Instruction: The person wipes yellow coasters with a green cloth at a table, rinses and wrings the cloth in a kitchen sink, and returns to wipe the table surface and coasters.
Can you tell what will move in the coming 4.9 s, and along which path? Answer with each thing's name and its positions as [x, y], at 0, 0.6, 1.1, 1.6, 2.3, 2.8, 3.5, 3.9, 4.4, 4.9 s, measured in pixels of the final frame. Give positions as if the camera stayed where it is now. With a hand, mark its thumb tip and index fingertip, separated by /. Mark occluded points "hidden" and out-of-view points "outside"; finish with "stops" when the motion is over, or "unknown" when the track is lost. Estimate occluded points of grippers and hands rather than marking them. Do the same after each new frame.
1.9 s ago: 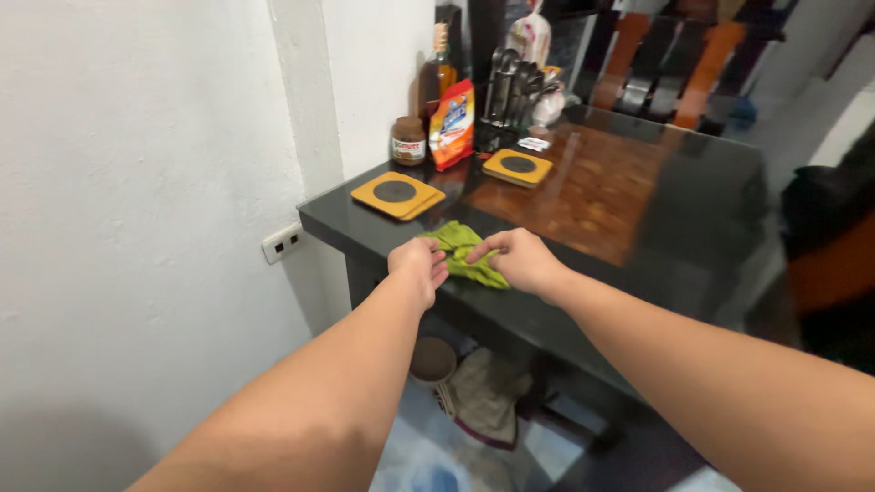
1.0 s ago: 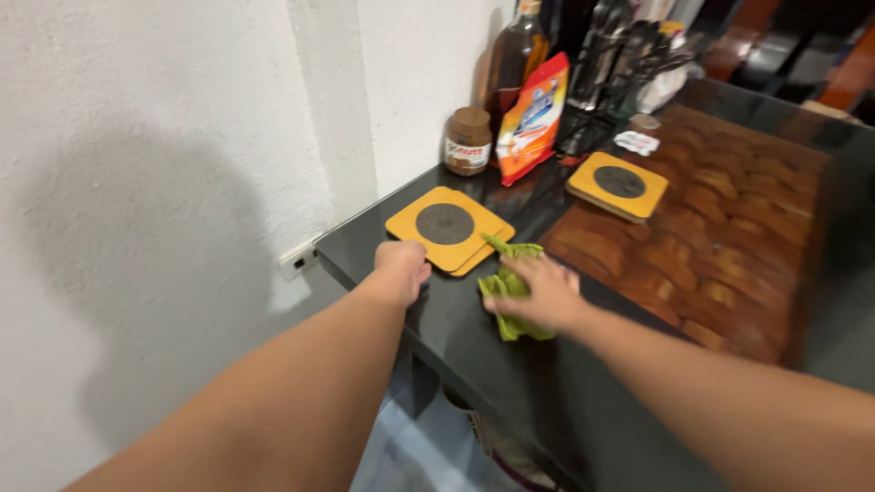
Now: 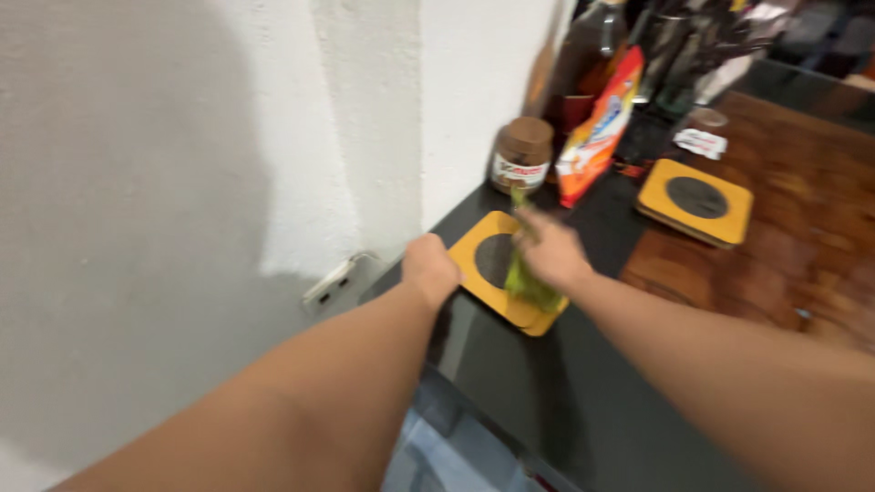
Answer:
green cloth: [530, 267] [488, 270] [602, 269] [556, 275] [507, 304] [620, 311] [611, 313] [603, 305] [522, 256] [482, 246]
yellow square coaster with dark mesh center: [503, 262] [521, 258] [509, 261] [486, 251] [422, 273] [522, 253] [546, 284] [544, 283] [418, 279] [346, 236]
yellow square coaster with dark mesh center: [514, 277] [514, 277] [514, 277] [514, 277] [514, 277] [514, 277] [514, 277] [549, 315] [424, 307] [357, 256]
left hand: [461, 273]/[442, 259] [463, 276]/[444, 261] [460, 268]/[460, 262] [443, 229]/[474, 230] [379, 226]/[390, 230] [488, 216]/[483, 214] [535, 281]/[502, 260] [530, 259]/[520, 261] [387, 266]/[396, 271] [310, 227]/[323, 232]
right hand: [518, 235]/[519, 207] [470, 270]/[462, 239] [608, 248]/[621, 212] [546, 279]/[545, 242] [484, 274]/[474, 245] [622, 304]/[623, 276] [614, 297]/[612, 269] [610, 289]/[607, 262] [529, 249]/[523, 228] [476, 225]/[464, 210]

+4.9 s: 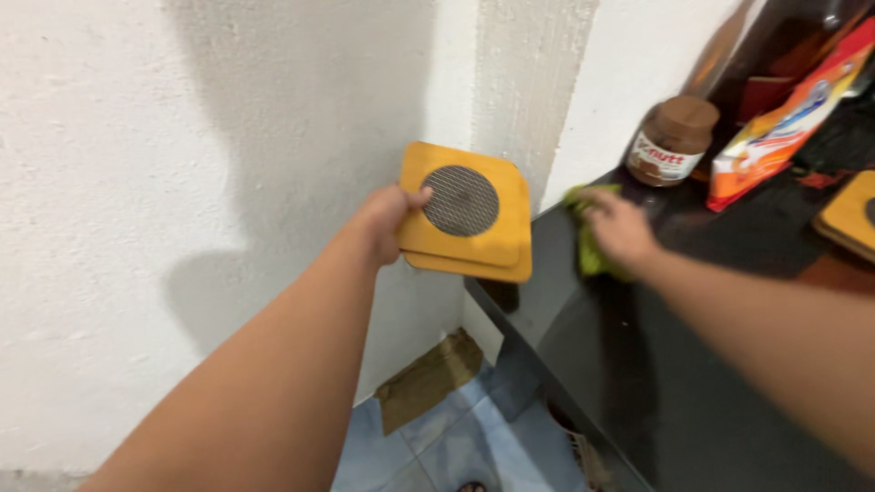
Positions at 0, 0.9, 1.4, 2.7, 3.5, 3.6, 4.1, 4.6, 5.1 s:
green cloth: [593, 235] [816, 340] [774, 343] outside outside outside outside outside [773, 476]
yellow square coaster with dark mesh center: [461, 201] [525, 249] [610, 232] [659, 250] [651, 253] stops
yellow square coaster with dark mesh center: [469, 221] [560, 284] [656, 259] [683, 271] [657, 270] stops
left hand: [430, 187]/[439, 194] [491, 251]/[500, 251] [580, 224]/[583, 224] [656, 286]/[609, 254] [732, 378]/[746, 378] [753, 397]/[769, 398] [764, 417]/[792, 420] [678, 446]/[710, 474] outside
right hand: [591, 212]/[580, 195] [825, 320]/[808, 289] [776, 338]/[757, 301] outside outside outside outside outside [790, 481]/[782, 446]

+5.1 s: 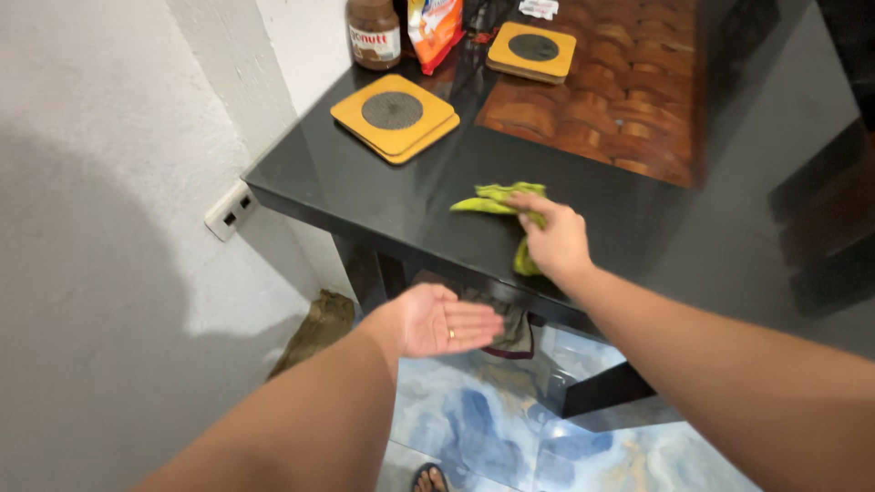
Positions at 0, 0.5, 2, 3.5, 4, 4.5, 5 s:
green cloth: [517, 219] [615, 168] [395, 259] [394, 229] [391, 135] [301, 452] hidden
left hand: [456, 297]/[494, 311] [448, 279]/[486, 287] [392, 252]/[417, 257] [363, 253]/[395, 249] [288, 185]/[327, 158] outside unknown
right hand: [525, 215]/[513, 196] [584, 173]/[603, 158] [388, 255]/[362, 238] [386, 206]/[369, 187] [397, 57]/[328, 97] [245, 420]/outside unknown

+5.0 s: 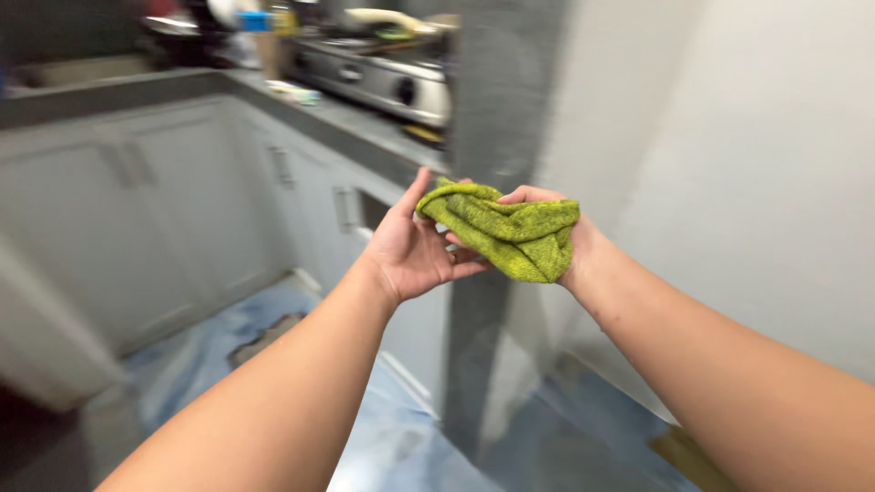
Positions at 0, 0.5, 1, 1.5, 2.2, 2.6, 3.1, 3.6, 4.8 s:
green cloth: [506, 230] [285, 176] [213, 123] [157, 93] [107, 52] [104, 60] [112, 61] [91, 64] [103, 73]
chrome faucet handle: hidden hidden hidden hidden [103, 14] [167, 43] [163, 43] [131, 25] [131, 25]
left hand: [428, 159]/[483, 174] [243, 173]/[261, 164] [172, 112]/[186, 132] [103, 84]/[122, 92] [94, 41]/[111, 51] [92, 48]/[104, 55] [93, 44]/[111, 56] [101, 70]/[118, 68] [84, 65]/[96, 74]
right hand: [506, 201]/[458, 205] [288, 138]/[255, 155] [195, 68]/[173, 97] [152, 50]/[141, 69] [101, 30]/[99, 34] [162, 49]/[172, 50] [157, 46]/[160, 40] [58, 47]/[74, 48] [84, 44]/[88, 50]

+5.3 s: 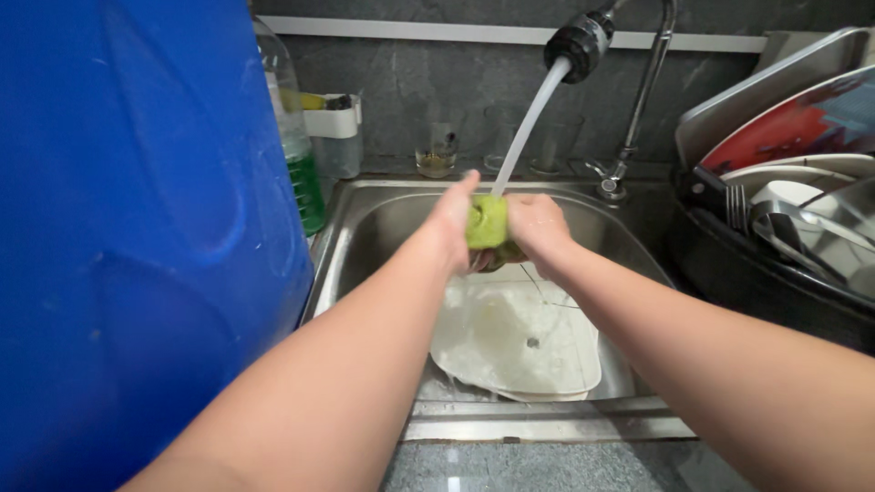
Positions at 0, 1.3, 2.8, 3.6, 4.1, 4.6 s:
green cloth: [488, 227] [515, 211] [493, 254] [481, 252] [489, 260] [494, 308]
left hand: [475, 179]/[499, 209] [491, 259]/[476, 253] [518, 252]/[513, 238] [507, 237]/[499, 244] [522, 260]/[515, 268] [508, 320]/[501, 311]
right hand: [502, 195]/[495, 212] [531, 135]/[522, 120] [473, 180]/[475, 193] [575, 174]/[599, 177] [526, 281]/[493, 209] [515, 317]/[526, 296]

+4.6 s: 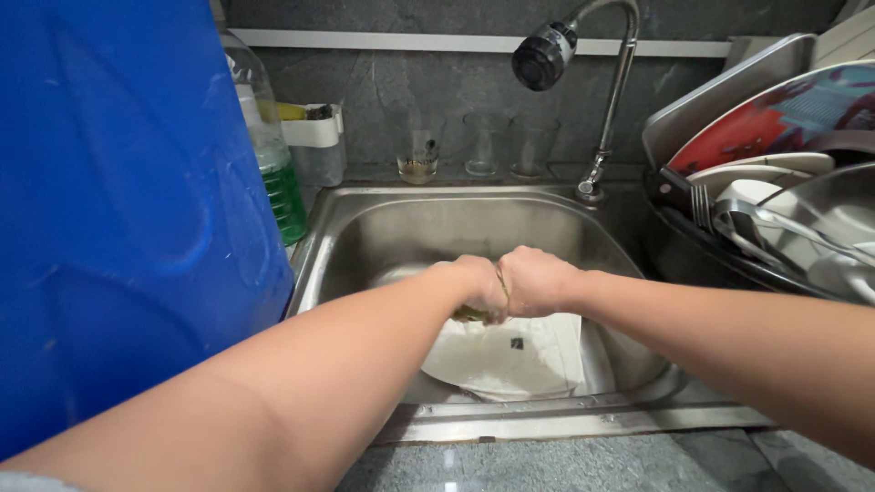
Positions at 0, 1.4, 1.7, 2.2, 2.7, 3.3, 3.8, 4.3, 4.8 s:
green cloth: [479, 309] hidden [502, 276] [489, 283] [499, 265] [470, 240] [482, 286] [495, 272] [493, 249]
left hand: [492, 321]/[485, 312] [493, 307]/[485, 298] [487, 296]/[482, 280] [529, 298]/[503, 278] [491, 281]/[480, 275] [498, 217]/[508, 222] [535, 282]/[505, 272] [499, 304]/[491, 304] [481, 282]/[472, 276]
right hand: [499, 317]/[509, 297] [500, 308]/[518, 292] [503, 312]/[512, 273] [516, 285]/[510, 259] [505, 276]/[507, 269] [505, 227]/[502, 218] [504, 278]/[486, 252] [506, 296]/[508, 282] [499, 280]/[484, 241]

